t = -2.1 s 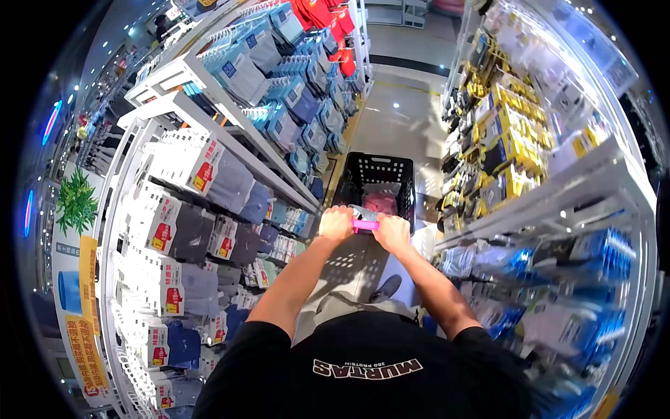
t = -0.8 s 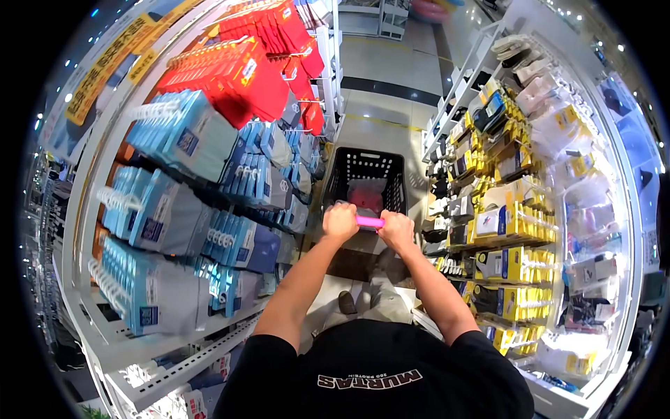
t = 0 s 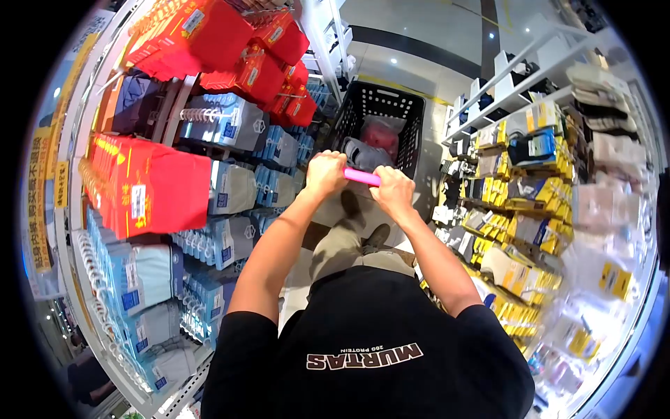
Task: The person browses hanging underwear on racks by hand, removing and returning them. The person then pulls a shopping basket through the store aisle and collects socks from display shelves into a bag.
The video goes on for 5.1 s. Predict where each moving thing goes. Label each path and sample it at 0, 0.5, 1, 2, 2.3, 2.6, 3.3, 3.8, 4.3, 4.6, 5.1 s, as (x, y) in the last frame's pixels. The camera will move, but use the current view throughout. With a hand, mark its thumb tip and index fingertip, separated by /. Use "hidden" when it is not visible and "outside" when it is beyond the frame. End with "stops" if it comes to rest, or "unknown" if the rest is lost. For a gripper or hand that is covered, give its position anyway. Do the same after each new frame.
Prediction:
black shopping basket with pink handle: (378, 132) (384, 91) (388, 77) (397, 48) (392, 28) (384, 17) outside outside outside outside (335, 1)
translucent plastic bag of socks: (364, 155) (364, 155) (364, 155) (364, 155) (364, 155) (364, 155) (364, 155) (364, 155) (364, 155) (364, 155) (346, 16)
left hand: (344, 169)/(341, 168) (368, 96)/(362, 93) (371, 67)/(368, 61) (386, 19)/(384, 19) (402, 11)/(398, 2) outside outside outside outside outside outside
right hand: (374, 186)/(379, 177) (396, 107)/(397, 99) (392, 76)/(397, 72) (407, 26)/(406, 23) (420, 9)/(418, 5) outside outside outside outside outside (359, 12)/(359, 13)

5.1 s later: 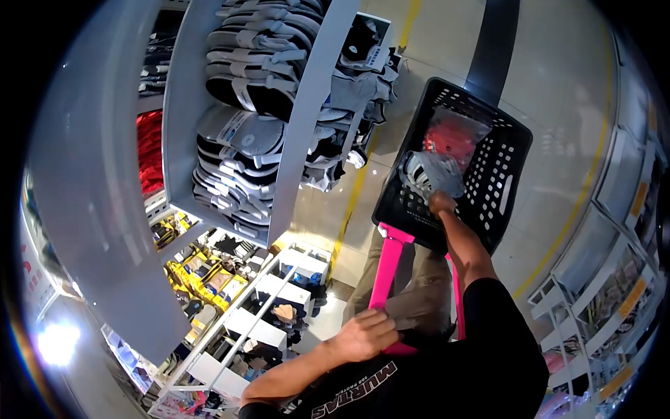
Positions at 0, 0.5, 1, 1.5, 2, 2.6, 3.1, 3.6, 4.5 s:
translucent plastic bag of socks: (430, 175) (434, 169) (401, 207) (322, 251) (293, 281) (297, 266) (324, 273) (301, 263) (307, 272)
light gray sock pack: hidden hidden hidden hidden hidden (247, 322) (264, 329) (262, 289) hidden
left hand: (386, 341)/(388, 337) (393, 304)/(392, 293) (306, 297)/(291, 268) (244, 323)/(247, 319) (227, 345)/(232, 345) (242, 339)/(249, 340) (255, 328)/(260, 329) (243, 323)/(248, 324) (243, 348)/(248, 347)
right hand: (427, 201)/(433, 198) (456, 219)/(462, 219) outside/(408, 418) (263, 379)/(275, 379) (257, 355)/(259, 351) (261, 333)/(251, 328) (268, 337)/(270, 326) (282, 323)/(284, 295) (216, 257)/(222, 242)

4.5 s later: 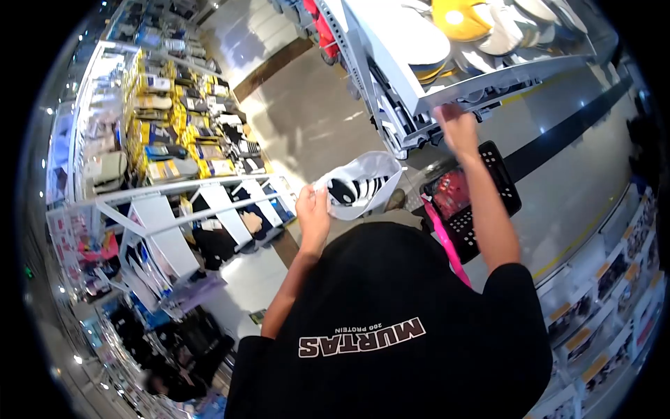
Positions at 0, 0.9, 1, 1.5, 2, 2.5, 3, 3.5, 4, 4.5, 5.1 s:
translucent plastic bag of socks: (360, 185) (369, 195) (362, 191) (365, 187) (373, 194) (408, 189) (394, 194) (369, 173) (380, 185) (408, 190) (412, 195)
black sock pack with white label: (343, 192) (398, 183) (424, 168) (470, 91) (471, 95) (471, 95) (471, 95) hidden hidden hidden hidden
light gray sock pack: hidden hidden (357, 188) (347, 193) (358, 196) (376, 193) (393, 190) (491, 100) hidden hidden hidden
black sock pack with white label: hidden hidden hidden hidden hidden hidden hidden (357, 181) (367, 192) hidden hidden
left hand: (322, 187)/(324, 190) (351, 182)/(351, 186) (347, 183)/(347, 186) (325, 190)/(325, 193) (345, 192)/(346, 197) (382, 194)/(379, 198) (366, 189)/(362, 191) (338, 178)/(336, 181) (345, 187)/(344, 191) (384, 186)/(382, 189) (388, 190)/(385, 195)
right hand: (433, 111)/(434, 110) (422, 171)/(428, 165) (464, 154)/(468, 148) (475, 86)/(487, 88) (396, 164)/(396, 166) (375, 196)/(379, 193) (396, 201)/(396, 184) (499, 101)/(499, 97) (468, 92)/(479, 80) (380, 193)/(382, 187) (374, 209)/(368, 205)

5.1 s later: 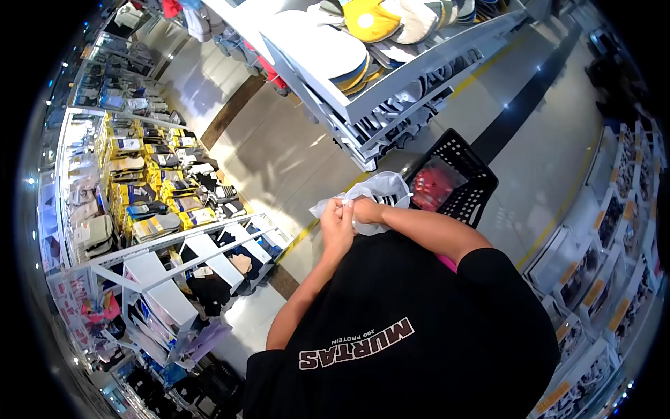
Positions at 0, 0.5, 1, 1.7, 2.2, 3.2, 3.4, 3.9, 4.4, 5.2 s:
translucent plastic bag of socks: (375, 200) (342, 190) (343, 200) (360, 194) (372, 205) (331, 194) (334, 196) (340, 201) (336, 201) (348, 199)
black sock pack with white label: hidden (400, 146) (409, 90) hidden hidden hidden hidden hidden hidden hidden
white sock pack: hidden (334, 191) (335, 209) (353, 210) (363, 210) (394, 108) (385, 105) hidden hidden hidden
white sock pack: hidden hidden hidden hidden hidden (324, 203) (329, 207) (335, 211) (332, 212) (345, 208)
left hand: (350, 202)/(349, 206) (320, 197)/(319, 200) (311, 208)/(313, 213) (341, 201)/(341, 205) (348, 207)/(347, 210) (309, 204)/(311, 208) (308, 206)/(309, 211) (315, 210)/(315, 214) (312, 212)/(313, 216) (319, 208)/(318, 211)
right hand: (347, 224)/(340, 221) (432, 142)/(420, 126) (400, 87)/(403, 75) (350, 209)/(348, 200) (351, 215)/(348, 210) (395, 107)/(398, 89) (375, 111)/(377, 98) (404, 80)/(406, 72) (391, 89)/(398, 75) (386, 96)/(383, 81)

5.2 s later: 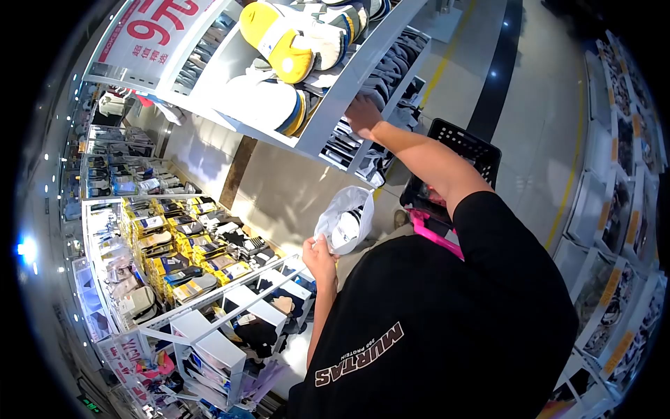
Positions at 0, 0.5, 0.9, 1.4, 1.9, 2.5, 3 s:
translucent plastic bag of socks: (344, 220) (344, 221) (346, 220) (348, 216) (369, 219) (341, 225) (338, 225)
white sock pack: (344, 229) (346, 230) (344, 229) (344, 226) (372, 223) (365, 202) (357, 106)
left hand: (320, 236)/(321, 239) (320, 235)/(320, 241) (325, 235)/(325, 239) (331, 227)/(333, 230) (347, 227)/(348, 230) (327, 229)/(328, 232) (318, 239)/(319, 242)
right hand: (349, 115)/(342, 103) (345, 108)/(352, 85) (343, 111)/(354, 84) (357, 232)/(350, 221) (375, 234)/(367, 228) (373, 181)/(368, 175) (344, 103)/(346, 95)

